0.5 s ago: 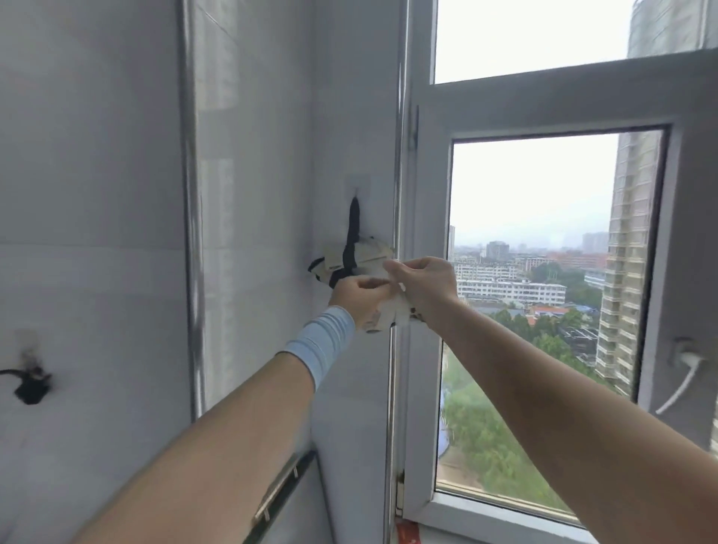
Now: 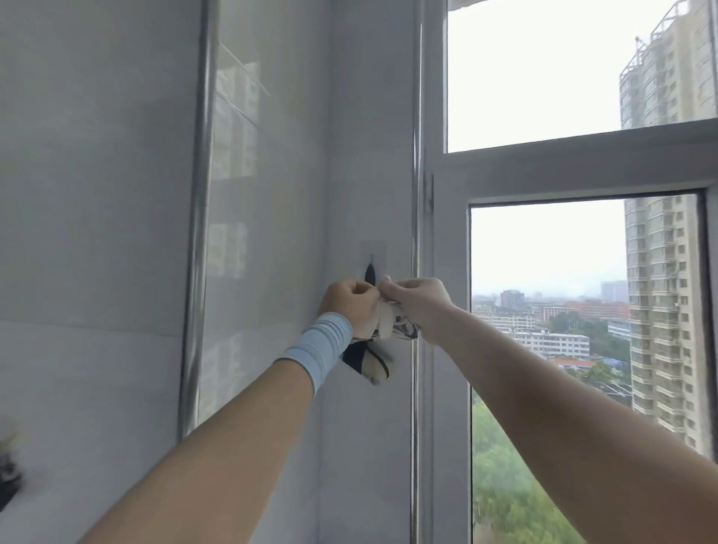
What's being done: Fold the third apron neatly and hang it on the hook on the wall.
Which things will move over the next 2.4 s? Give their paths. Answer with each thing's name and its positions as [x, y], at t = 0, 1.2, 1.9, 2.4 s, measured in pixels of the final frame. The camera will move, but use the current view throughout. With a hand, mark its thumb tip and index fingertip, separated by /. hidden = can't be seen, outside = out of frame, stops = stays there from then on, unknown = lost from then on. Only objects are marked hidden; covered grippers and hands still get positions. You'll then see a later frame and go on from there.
folded beige patterned apron: [389, 320] [372, 304] [363, 312] [366, 309]
left hand: [380, 286]/[380, 293] [367, 275]/[368, 274] [351, 292]/[355, 303] [355, 289]/[350, 270]
right hand: [380, 279]/[380, 293] [379, 280]/[380, 287] [372, 292]/[366, 292] [372, 285]/[375, 279]

